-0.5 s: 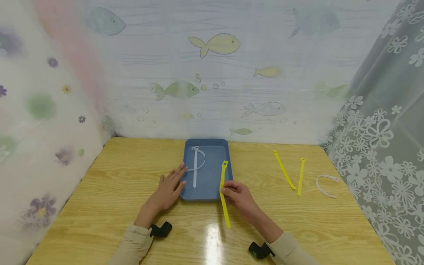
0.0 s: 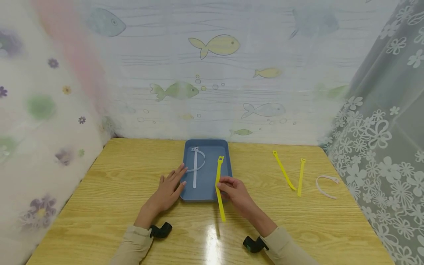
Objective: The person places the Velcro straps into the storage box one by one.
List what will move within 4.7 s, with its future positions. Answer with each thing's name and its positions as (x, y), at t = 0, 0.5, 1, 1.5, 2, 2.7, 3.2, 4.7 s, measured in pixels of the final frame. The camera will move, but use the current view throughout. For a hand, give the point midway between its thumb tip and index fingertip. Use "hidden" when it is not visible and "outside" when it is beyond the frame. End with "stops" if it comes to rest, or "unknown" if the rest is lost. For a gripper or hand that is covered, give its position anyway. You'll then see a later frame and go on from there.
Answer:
yellow Velcro strap: (217, 188) (215, 180) (214, 169) (211, 160) (207, 151) (210, 162) (209, 164) (208, 166)
right hand: (215, 183) (214, 176) (212, 166) (209, 155) (205, 148) (208, 159) (207, 160) (206, 151)

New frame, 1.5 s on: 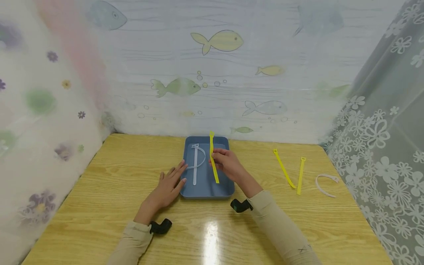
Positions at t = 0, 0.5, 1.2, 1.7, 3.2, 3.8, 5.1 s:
yellow Velcro strap: (212, 158) (208, 149) (210, 159) (209, 161) stops
right hand: (209, 153) (206, 145) (208, 156) (208, 157) (206, 148) (215, 139) (276, 152)

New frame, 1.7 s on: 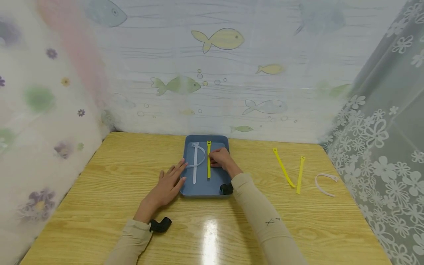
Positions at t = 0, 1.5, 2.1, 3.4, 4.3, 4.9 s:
right hand: (207, 156) (206, 147) (215, 138) (275, 151) (281, 164) (280, 167)

